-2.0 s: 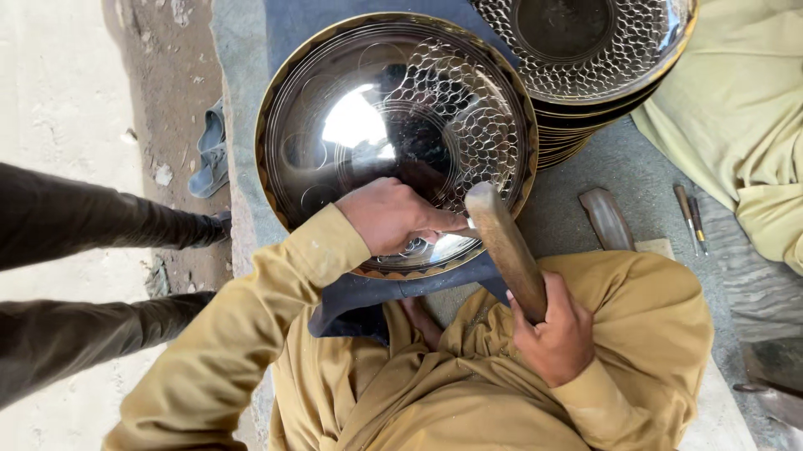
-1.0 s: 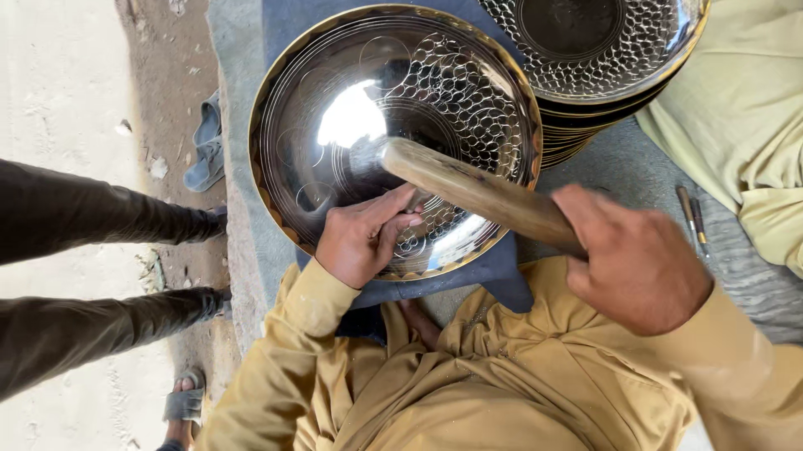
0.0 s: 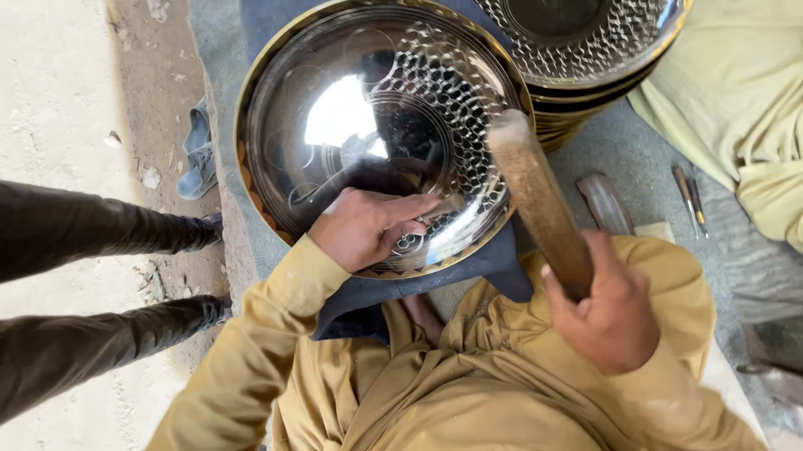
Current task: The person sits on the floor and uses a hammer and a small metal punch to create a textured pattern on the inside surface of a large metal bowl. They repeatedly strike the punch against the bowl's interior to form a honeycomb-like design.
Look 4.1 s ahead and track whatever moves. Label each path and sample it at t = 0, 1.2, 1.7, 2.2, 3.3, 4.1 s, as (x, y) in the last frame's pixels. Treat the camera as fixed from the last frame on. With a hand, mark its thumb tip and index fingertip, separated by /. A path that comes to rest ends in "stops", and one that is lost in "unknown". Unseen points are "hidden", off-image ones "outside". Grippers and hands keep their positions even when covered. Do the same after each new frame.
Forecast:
wooden mallet stick: (550, 219) (503, 179) (504, 182) (501, 224) (485, 179) (499, 160)
small metal punch: (434, 213) (400, 196) (370, 214) (417, 211) (365, 212) (353, 232)
left hand: (417, 225)/(440, 194) (395, 211)/(400, 178) (386, 213)/(370, 193) (412, 226)/(421, 190) (384, 220)/(363, 200) (378, 231)/(352, 217)
right hand: (553, 272)/(570, 240) (550, 221)/(549, 181) (535, 197)/(513, 173) (532, 274)/(541, 235) (523, 200)/(494, 163) (453, 169)/(437, 141)

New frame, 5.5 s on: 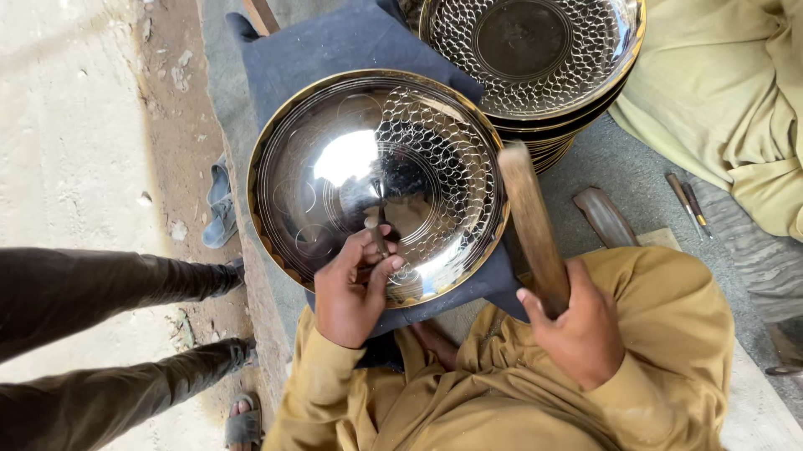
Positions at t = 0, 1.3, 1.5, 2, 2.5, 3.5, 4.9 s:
wooden mallet stick: (537, 241) (527, 295) (538, 282) (525, 283) (462, 209) (408, 215) (545, 246)
small metal punch: (378, 238) (452, 273) (449, 268) (432, 253) (376, 247) (362, 272) (414, 245)
left hand: (399, 252)/(386, 220) (424, 281)/(461, 262) (430, 284)/(460, 259) (420, 267)/(443, 237) (386, 265)/(370, 239) (394, 270)/(365, 265) (420, 272)/(426, 235)
right hand: (523, 293)/(547, 278) (525, 324)/(544, 303) (534, 319)/(555, 299) (524, 319)/(540, 301) (510, 229)/(485, 203) (429, 211)/(414, 198) (552, 297)/(569, 263)

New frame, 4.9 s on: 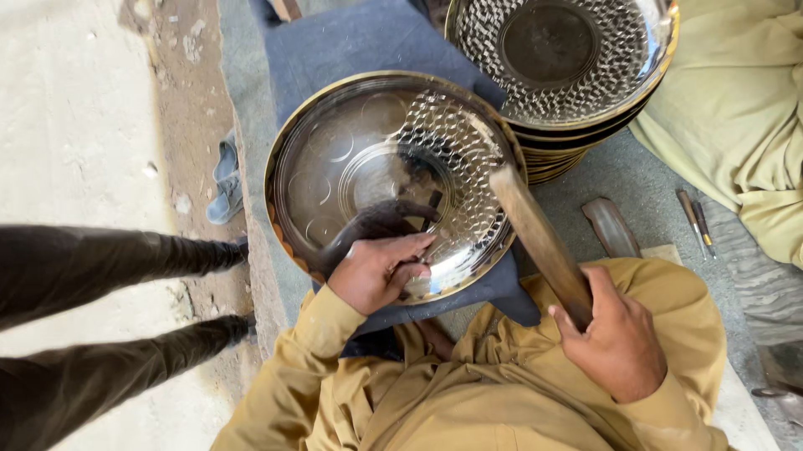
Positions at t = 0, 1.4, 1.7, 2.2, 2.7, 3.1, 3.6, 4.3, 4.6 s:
wooden mallet stick: (552, 257) (533, 260) (509, 230) (487, 194) (532, 199) (547, 239) (565, 251) (567, 270) (521, 241)
small metal punch: (422, 247) (441, 251) (421, 242) (376, 261) (388, 267) (418, 248) (442, 244) (455, 255) (425, 252)
left hand: (425, 274)/(434, 238) (419, 267)/(451, 239) (416, 259)/(419, 228) (406, 264)/(387, 266) (414, 265)/(394, 257) (424, 268)/(418, 239) (440, 267)/(452, 230) (413, 271)/(459, 243) (422, 264)/(427, 231)
right hand: (554, 309)/(574, 277) (546, 301)/(560, 270) (562, 270)/(538, 216) (508, 218)/(480, 178) (501, 208)/(496, 198) (581, 271)/(554, 227) (573, 306)/(594, 266) (561, 307)/(582, 281) (569, 285)/(557, 232)

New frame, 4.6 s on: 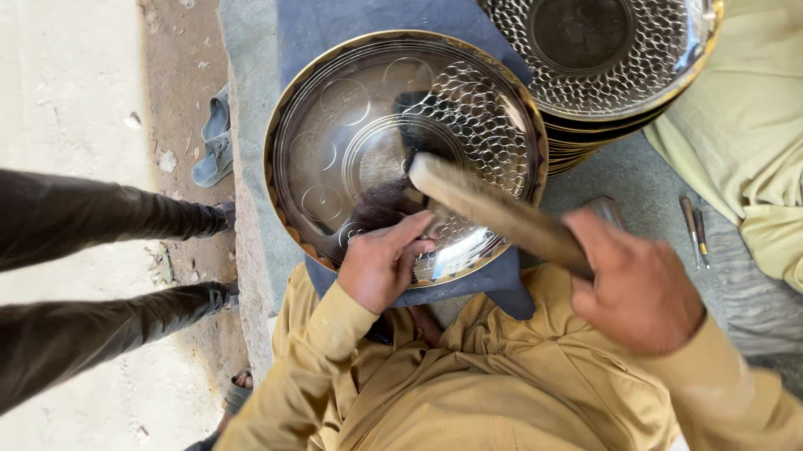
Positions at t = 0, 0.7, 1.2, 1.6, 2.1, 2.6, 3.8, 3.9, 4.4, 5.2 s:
wooden mallet stick: (527, 228) (568, 185) (547, 238) (572, 274) (519, 206) (526, 192) outside outside (644, 302) (568, 306)
small metal punch: (427, 232) (392, 242) (451, 224) (461, 234) (395, 224) (378, 251) (315, 278) (318, 280) (380, 243) (477, 281)
left hand: (422, 244)/(431, 210) (413, 236)/(392, 234) (442, 244)/(467, 210) (429, 244)/(472, 225) (406, 232)/(395, 206) (400, 235)/(367, 221) (339, 283)/(310, 251) (341, 293)/(313, 257) (398, 270)/(385, 225) (446, 295)/(487, 270)
right hand: (571, 276)/(565, 222) (539, 199)/(526, 174) (581, 288)/(585, 234) (557, 299)/(586, 276) (562, 241)/(540, 192) (458, 217)/(463, 187) (741, 372)/(800, 361) (781, 378)/outside (583, 360)/(622, 345) (556, 354)/(593, 323)

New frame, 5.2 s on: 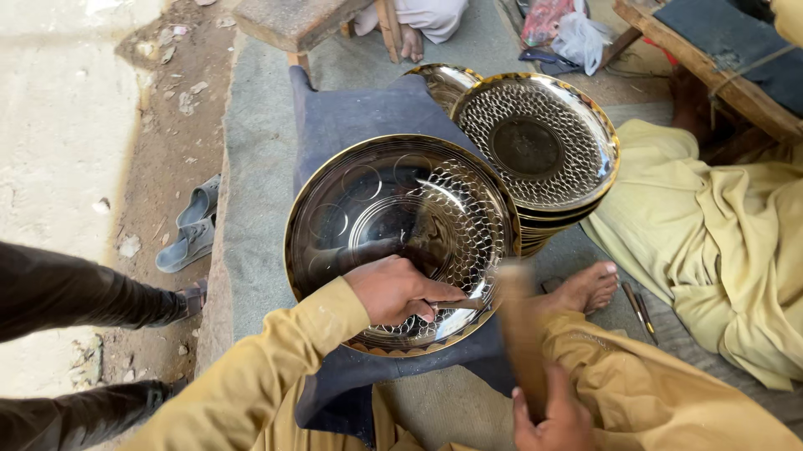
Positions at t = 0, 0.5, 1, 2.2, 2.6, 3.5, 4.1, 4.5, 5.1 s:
wooden mallet stick: (523, 345) (519, 339) (533, 334) (538, 194) (544, 183) (533, 289) (520, 298) (520, 285) (493, 284)
small metal punch: (455, 303) (462, 310) (457, 299) (303, 347) (379, 288) (446, 272) (443, 277) (384, 267) (396, 276)
shiny metal bowl with gold rim: (401, 244) (401, 244) (401, 244) (415, 236) (417, 250) (391, 229) stops
left hand: (430, 318)/(463, 293) (435, 320)/(472, 306) (431, 310)/(461, 291) (325, 370)/(305, 333) (388, 319)/(381, 276) (432, 284)/(452, 258) (427, 285)/(449, 262) (395, 292)/(388, 258) (400, 297)/(402, 261)
right hand: (519, 393)/(544, 356) (500, 391)/(530, 365) (503, 385)/(530, 356) (516, 262)/(545, 236) (518, 246)/(557, 215) (524, 353)/(541, 318) (511, 362)/(523, 319) (526, 344)/(546, 301) (527, 317)/(514, 278)

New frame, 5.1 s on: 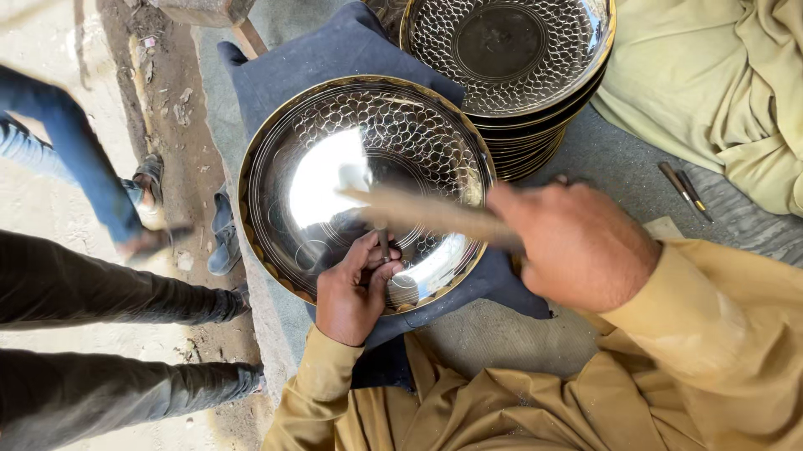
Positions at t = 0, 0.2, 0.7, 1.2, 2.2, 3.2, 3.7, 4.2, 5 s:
wooden mallet stick: (483, 225) (471, 192) (479, 222) (489, 235) (514, 162) (519, 257) (518, 245) (467, 195) (470, 196)
small metal punch: (384, 244) (388, 237) (394, 237) (415, 251) (360, 236) (457, 244) (446, 231) (378, 232) (399, 226)
left hand: (396, 265)/(383, 228) (397, 266)/(387, 226) (397, 268)/(393, 227) (410, 279)/(418, 243) (377, 265)/(365, 220) (428, 261)/(465, 235) (420, 248)/(442, 217) (395, 241)/(380, 221) (405, 247)/(395, 204)
right hand: (533, 252)/(506, 211) (516, 241)/(502, 197) (534, 257)/(510, 214) (525, 295)/(526, 249) (493, 244)/(519, 215) (530, 304)/(553, 278) (556, 293)/(567, 250) (534, 228)/(515, 183) (529, 234)/(511, 183)

